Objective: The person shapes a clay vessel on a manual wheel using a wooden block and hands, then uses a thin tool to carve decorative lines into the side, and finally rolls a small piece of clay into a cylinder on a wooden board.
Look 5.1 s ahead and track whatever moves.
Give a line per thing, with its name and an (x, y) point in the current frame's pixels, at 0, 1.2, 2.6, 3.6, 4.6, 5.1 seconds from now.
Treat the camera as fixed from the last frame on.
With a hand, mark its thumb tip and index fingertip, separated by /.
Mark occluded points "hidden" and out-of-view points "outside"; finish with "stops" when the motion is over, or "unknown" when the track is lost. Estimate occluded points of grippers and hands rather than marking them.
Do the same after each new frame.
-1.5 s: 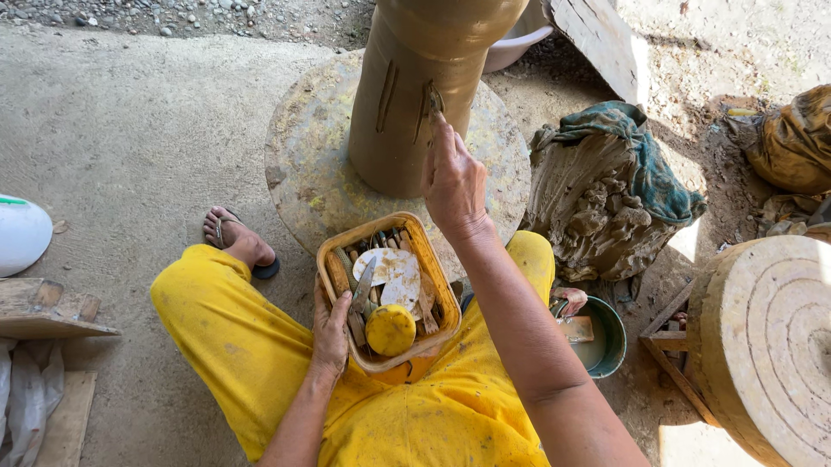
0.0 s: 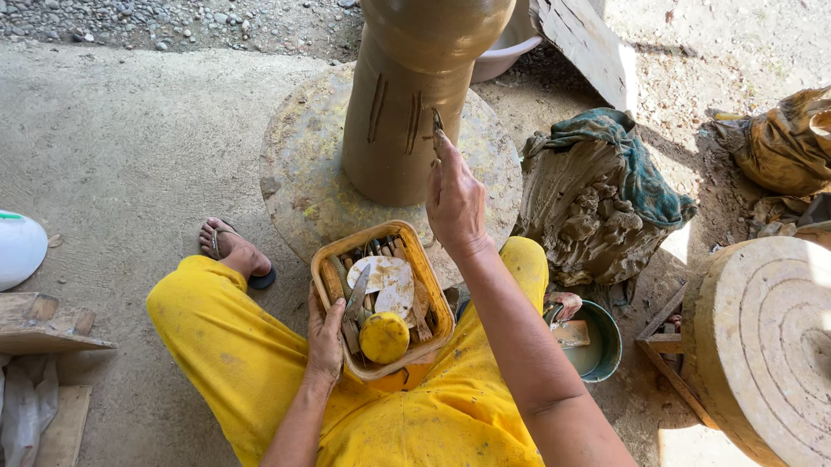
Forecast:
thin wire-loop carving tool: (439, 127) (436, 120) (438, 121) (443, 122) (432, 166) (430, 173)
right hand: (438, 164)/(440, 135) (436, 158)/(438, 125) (436, 160)/(442, 130) (443, 161)/(446, 130) (436, 195)/(434, 170) (435, 207)/(433, 183)

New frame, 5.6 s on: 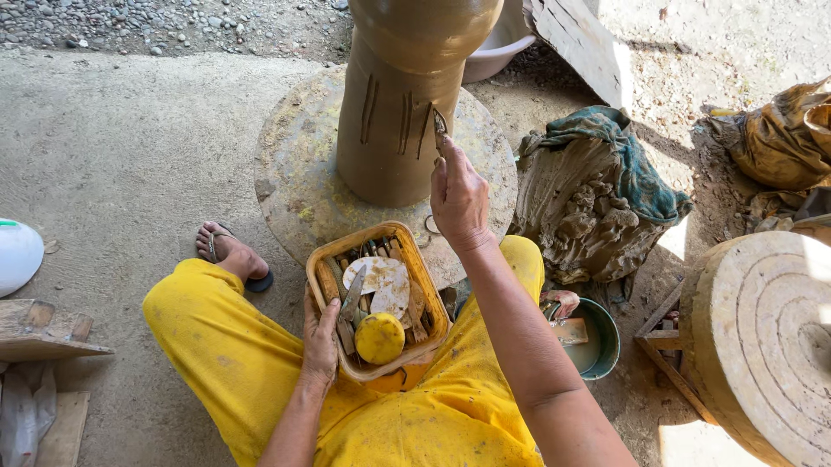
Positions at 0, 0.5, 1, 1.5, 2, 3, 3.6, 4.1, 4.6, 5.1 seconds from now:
orange plastic tub of pottery tools: (378, 300) (377, 298) (375, 298) (377, 301) (368, 313) (317, 297) (339, 318) (354, 321) (356, 326) (365, 328)
thin wire-loop carving tool: (440, 128) (440, 133) (430, 163) (433, 205) (371, 299) stops
left hand: (334, 301)/(319, 278) (335, 299)/(319, 276) (333, 298)/(317, 275) (335, 302)/(309, 280) (322, 315)/(321, 289) (266, 338)/(276, 328) (292, 332)/(290, 310) (307, 337)/(298, 314) (309, 339)/(301, 315) (316, 340)/(311, 316)
right hand: (442, 162)/(444, 136) (440, 169)/(438, 143) (432, 196)/(430, 169) (435, 224)/(430, 205) (421, 290)/(429, 270) (598, 396)/(599, 398) (546, 320)/(548, 322) (574, 232)/(574, 241) (437, 116)/(414, 107) (371, 115)/(334, 95)

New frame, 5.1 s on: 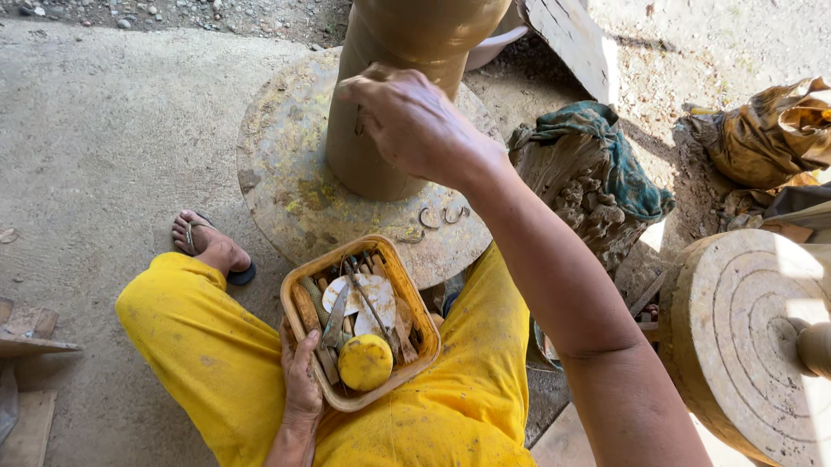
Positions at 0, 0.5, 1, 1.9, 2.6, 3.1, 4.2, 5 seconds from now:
orange plastic tub of pottery tools: (361, 322) (357, 322) (353, 308) (364, 305) (370, 309) (368, 311) (348, 309) (351, 315)
left hand: (312, 335)/(305, 310) (308, 330)/(302, 306) (304, 324)/(297, 301) (317, 309)/(306, 288) (319, 318)/(312, 294) (319, 319)/(310, 293) (299, 326)/(288, 301) (302, 332)/(293, 308)
right hand: (378, 104)/(338, 80) (340, 143)/(316, 126) (573, 288)/(574, 286) (569, 275)/(573, 275) (401, 120)/(365, 93) (365, 170)/(342, 150) (413, 255)/(443, 239) (549, 335)/(551, 328)

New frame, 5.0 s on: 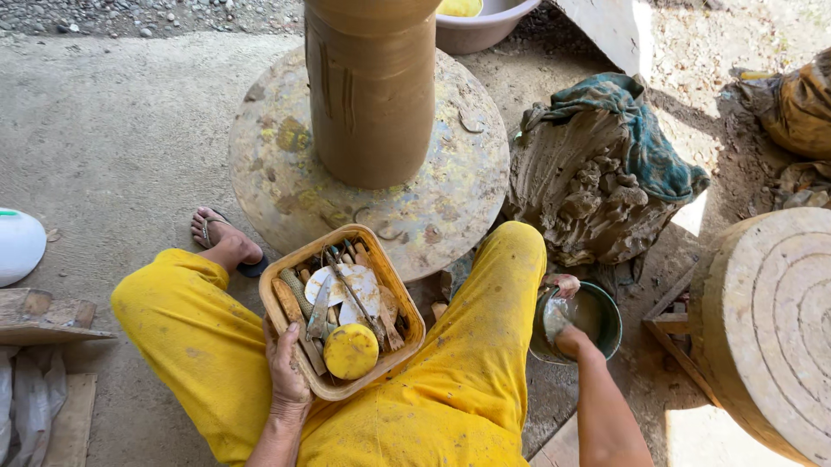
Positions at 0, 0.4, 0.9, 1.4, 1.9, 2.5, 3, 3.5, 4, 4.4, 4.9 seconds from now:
orange plastic tub of pottery tools: (341, 311) (339, 313) (346, 317) (343, 319) (345, 317) (352, 310) (444, 280) (738, 365) (771, 367) stops
left hand: (291, 328)/(284, 305) (288, 329)/(282, 307) (295, 331)/(288, 308) (291, 333)/(284, 308) (292, 330)/(285, 305) (297, 325)/(290, 301) (421, 270)/(413, 239) (374, 252)/(370, 233) (371, 248)/(346, 222) (378, 239)/(350, 216) (377, 239)/(350, 218)
right hand: (560, 329)/(563, 321) (560, 326)/(562, 325) (488, 114)/(474, 117) (437, 106)/(408, 90) (411, 157)/(396, 151) (422, 172)/(413, 150) (517, 348)/(522, 303) (730, 400)/(731, 393) (623, 272)/(631, 267) (540, 209)/(566, 195) (544, 205)/(560, 200)

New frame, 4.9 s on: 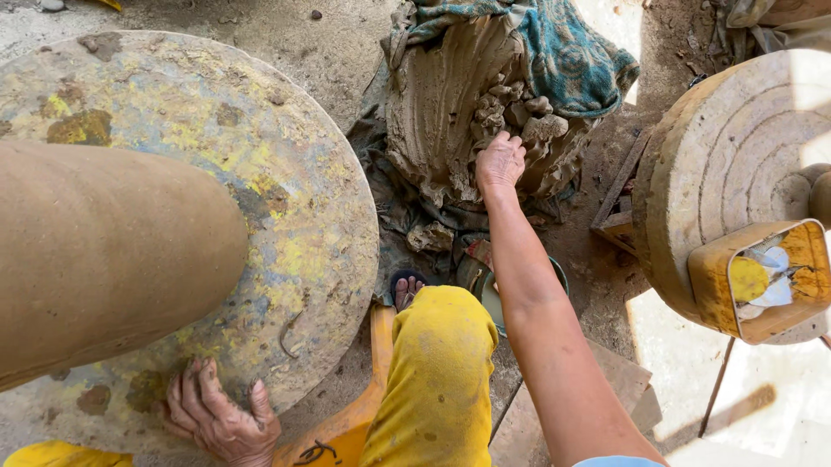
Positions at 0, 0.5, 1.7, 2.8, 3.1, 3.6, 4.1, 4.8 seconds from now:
round paint-stained pottery wheel: (175, 240) (175, 240) (152, 270) (182, 242) (196, 225) (222, 192) (189, 243) (189, 243)
small lump of clay: (499, 137) (511, 190) (550, 240) (547, 236) (543, 231) (511, 245) (318, 416) outside
left hand: (258, 379)/(206, 361) (288, 378)/(240, 350) (217, 363)/(226, 350) (351, 453)/(334, 403) (335, 434)/(324, 397) (316, 416)/(291, 393) outside/(262, 418) outside/(240, 439)
right hand: (485, 153)/(503, 141) (506, 170)/(507, 169) (548, 253)/(558, 234) (537, 250)/(549, 228) (536, 244)/(543, 220) (513, 242)/(514, 240) (329, 409)/(312, 397) outside

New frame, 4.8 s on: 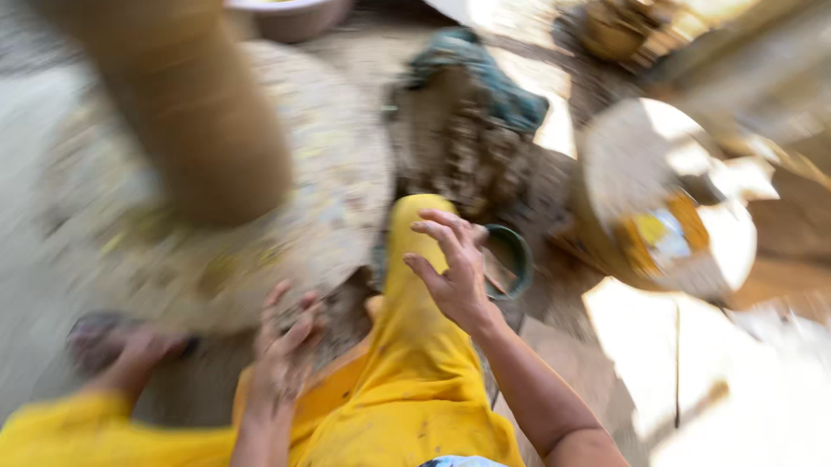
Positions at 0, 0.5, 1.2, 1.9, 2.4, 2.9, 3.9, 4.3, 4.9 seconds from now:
small lump of clay: (293, 348) (237, 324) (257, 302) (278, 279) (300, 300) (238, 349) (380, 311) (376, 312) (377, 333)
rectangular wooden board: (565, 383) (565, 383) (577, 415) outside (688, 298) (479, 236) (506, 255) stops
left hand: (305, 322)/(284, 288) (290, 307)/(277, 298) (456, 282)/(450, 280) (310, 257)/(313, 264) (309, 279)/(311, 275) (245, 328)/(226, 301) (377, 319)/(371, 286) (382, 341)/(363, 296) (390, 348)/(377, 317)
right hand: (408, 261)/(417, 230) (514, 309)/(522, 302) (540, 411)/(530, 408) outside (741, 408)/(739, 408) (531, 298)/(528, 296) (390, 324)/(388, 293) (393, 316)/(386, 293) (398, 315)/(388, 310)

